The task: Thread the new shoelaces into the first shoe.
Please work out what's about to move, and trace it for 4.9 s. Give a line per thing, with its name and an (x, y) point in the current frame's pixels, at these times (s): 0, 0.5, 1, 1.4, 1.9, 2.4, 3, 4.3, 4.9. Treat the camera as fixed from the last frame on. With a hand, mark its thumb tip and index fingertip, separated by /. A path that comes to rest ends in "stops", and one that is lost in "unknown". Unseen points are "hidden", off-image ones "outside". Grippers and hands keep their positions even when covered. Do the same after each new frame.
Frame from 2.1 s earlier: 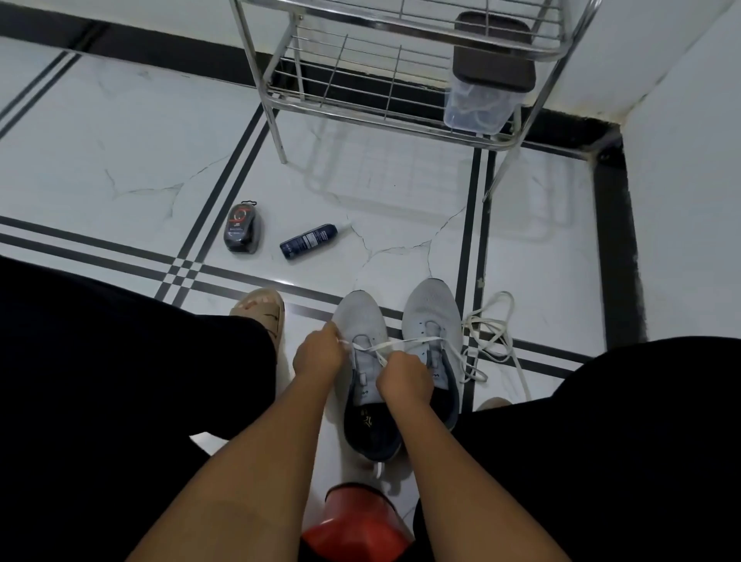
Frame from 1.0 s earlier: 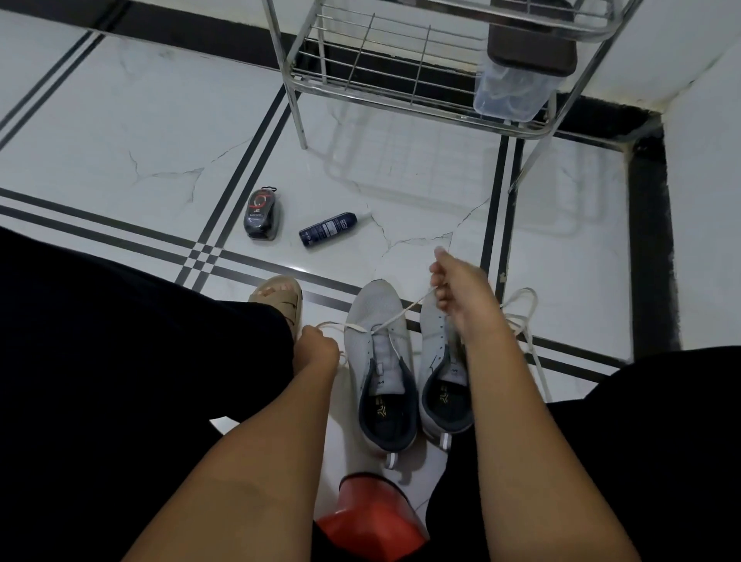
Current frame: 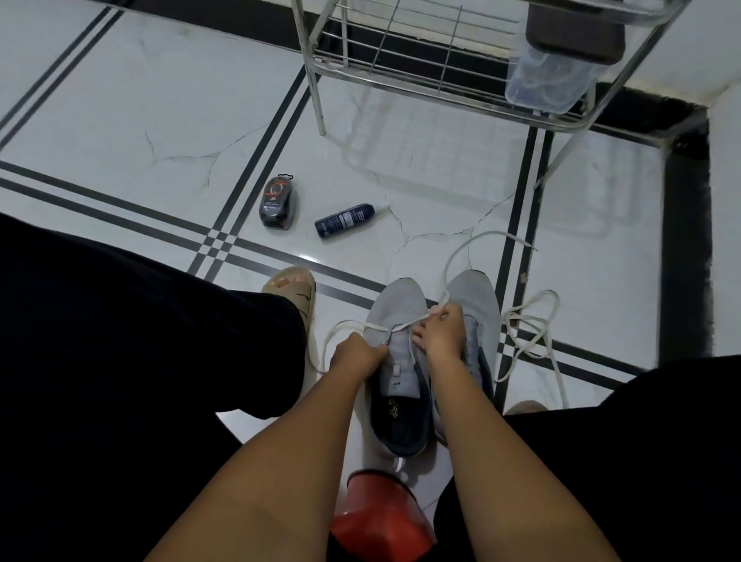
white shoelace: (399, 327) (407, 324) (426, 294) (402, 313) (365, 243) (376, 332) (372, 332) (377, 327) (376, 318)
left hand: (387, 343)/(368, 352) (382, 345)/(367, 349) (449, 224)/(462, 235) (425, 237)/(425, 258) (314, 244)/(318, 250) (413, 268)/(424, 275) (417, 277)/(408, 287) (391, 334)/(397, 343) (383, 334)/(391, 343)
right hand: (438, 312)/(432, 313) (463, 300)/(453, 302) (476, 207)/(476, 204) (592, 158)/(592, 157) (534, 231)/(534, 235) (418, 278)/(430, 278) (435, 278)/(433, 278) (419, 341)/(408, 345) (411, 339)/(404, 336)

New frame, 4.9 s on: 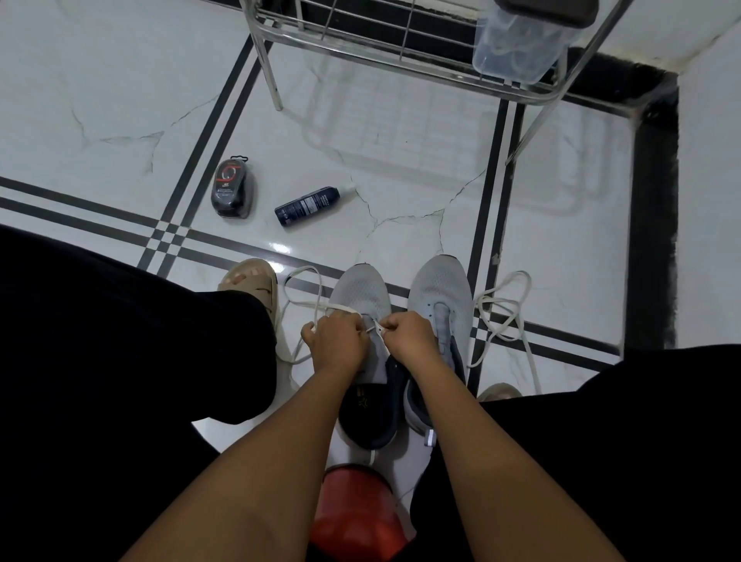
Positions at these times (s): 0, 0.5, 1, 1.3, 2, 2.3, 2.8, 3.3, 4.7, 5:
white shoelace: (345, 311) (345, 308) (345, 311) (344, 309) (357, 323) (363, 323) (355, 329) (354, 331) (370, 325) (372, 326)
gray sneaker: (367, 357) (367, 357) (367, 357) (367, 356) (364, 360) (361, 379) (356, 391) (354, 396) (349, 428) (337, 477)
left hand: (353, 327)/(362, 336) (352, 325)/(359, 331) (358, 321)/(363, 325) (353, 323)/(361, 328) (352, 329)/(333, 315) (347, 336)/(310, 332) (339, 350)/(327, 342) (339, 348)/(326, 338) (337, 350)/(323, 338) (327, 327)/(326, 323)
right hand: (382, 330)/(375, 327) (383, 331)/(372, 326) (381, 332)/(374, 341) (383, 333)/(372, 334) (386, 316)/(377, 320) (504, 244)/(505, 240) (425, 311)/(417, 312) (405, 298)/(394, 300) (492, 280)/(488, 281) (460, 284)/(493, 291)

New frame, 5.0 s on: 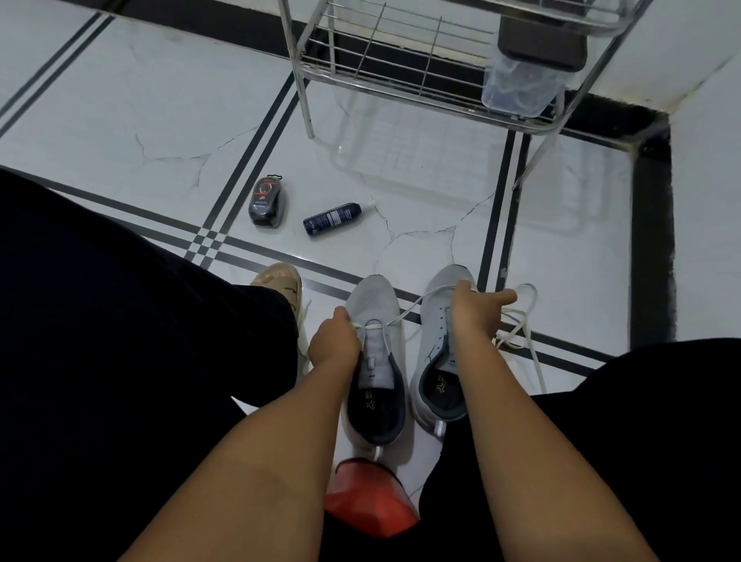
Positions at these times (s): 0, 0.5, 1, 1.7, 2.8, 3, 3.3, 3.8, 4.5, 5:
white shoelace: (388, 323) (400, 326) (371, 254) (421, 173) (418, 147) (419, 164) (374, 254) (380, 326) (364, 329) (382, 335)
left hand: (346, 324)/(345, 321) (363, 315)/(360, 322) (393, 122)/(375, 150) outside outside outside outside (374, 350)/(356, 351) (361, 342)/(366, 344) (346, 331)/(352, 332)
right hand: (469, 286)/(500, 295) (445, 247)/(445, 239) (494, 64)/(492, 60) outside unknown

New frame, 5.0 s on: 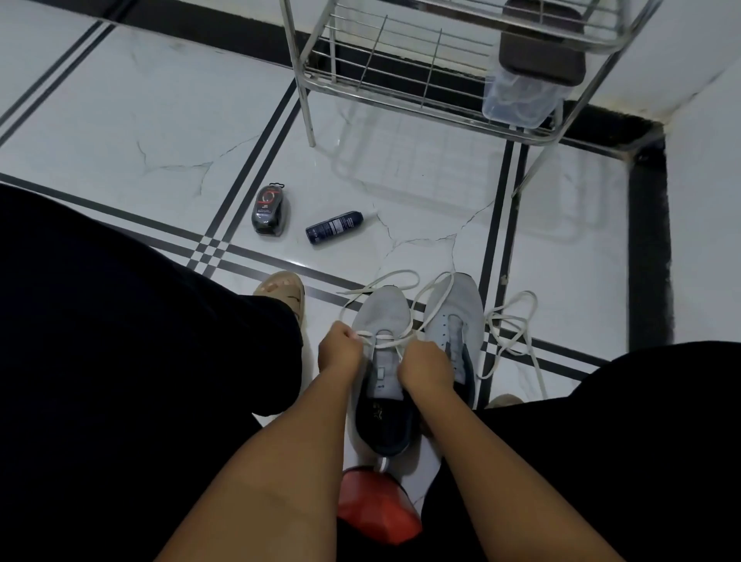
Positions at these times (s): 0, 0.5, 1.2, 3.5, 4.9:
left hand: (349, 339)/(355, 340) (368, 333)/(366, 340) (350, 345)/(343, 346) (364, 274)/(377, 275) (381, 345)/(382, 353)
right hand: (410, 361)/(413, 357) (416, 361)/(415, 356) (414, 362)/(418, 359) (427, 304)/(422, 303) (419, 357)/(406, 353)

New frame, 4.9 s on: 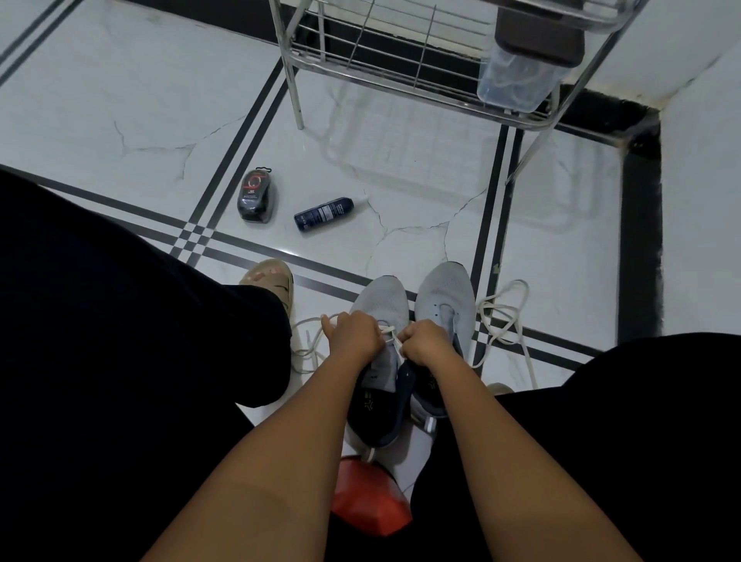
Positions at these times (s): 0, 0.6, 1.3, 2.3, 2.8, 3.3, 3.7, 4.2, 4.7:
white shoelace: (387, 333) (382, 332) (371, 332) (367, 335) (364, 340) (366, 339) (369, 341) (372, 335) (366, 339)
left hand: (372, 335)/(372, 343) (377, 342)/(345, 323) (360, 356)/(348, 350) (347, 348)/(344, 348) unknown
right hand: (410, 347)/(397, 343) (415, 334)/(411, 337) (405, 330)/(406, 336) (378, 333)/(373, 337) (379, 345)/(375, 343) (381, 337)/(369, 333) (406, 367)/(410, 360) (397, 372)/(402, 368) (394, 370)/(400, 365)

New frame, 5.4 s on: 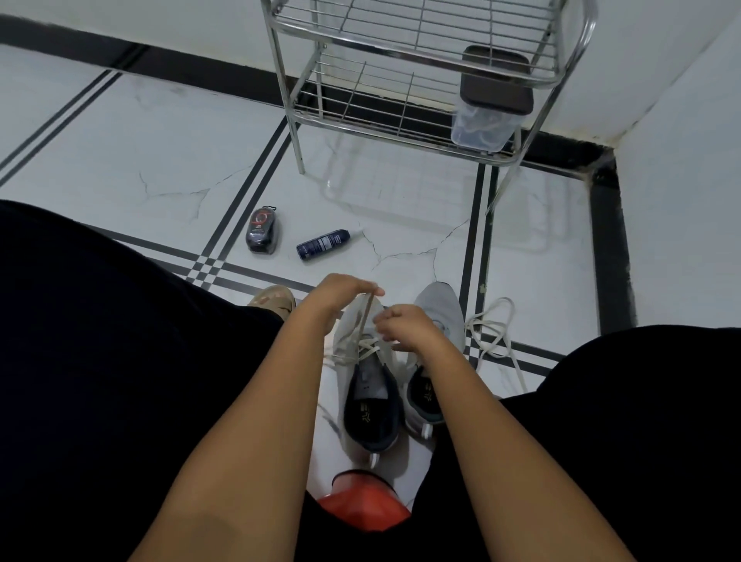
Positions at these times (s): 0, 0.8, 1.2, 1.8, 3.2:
white shoelace: (364, 338) (366, 346) (366, 344) (376, 349) (368, 347)
right hand: (378, 327)/(375, 327) (438, 316)/(430, 314) (403, 302)/(396, 304) (391, 363)/(382, 361) (513, 299)/(507, 298)

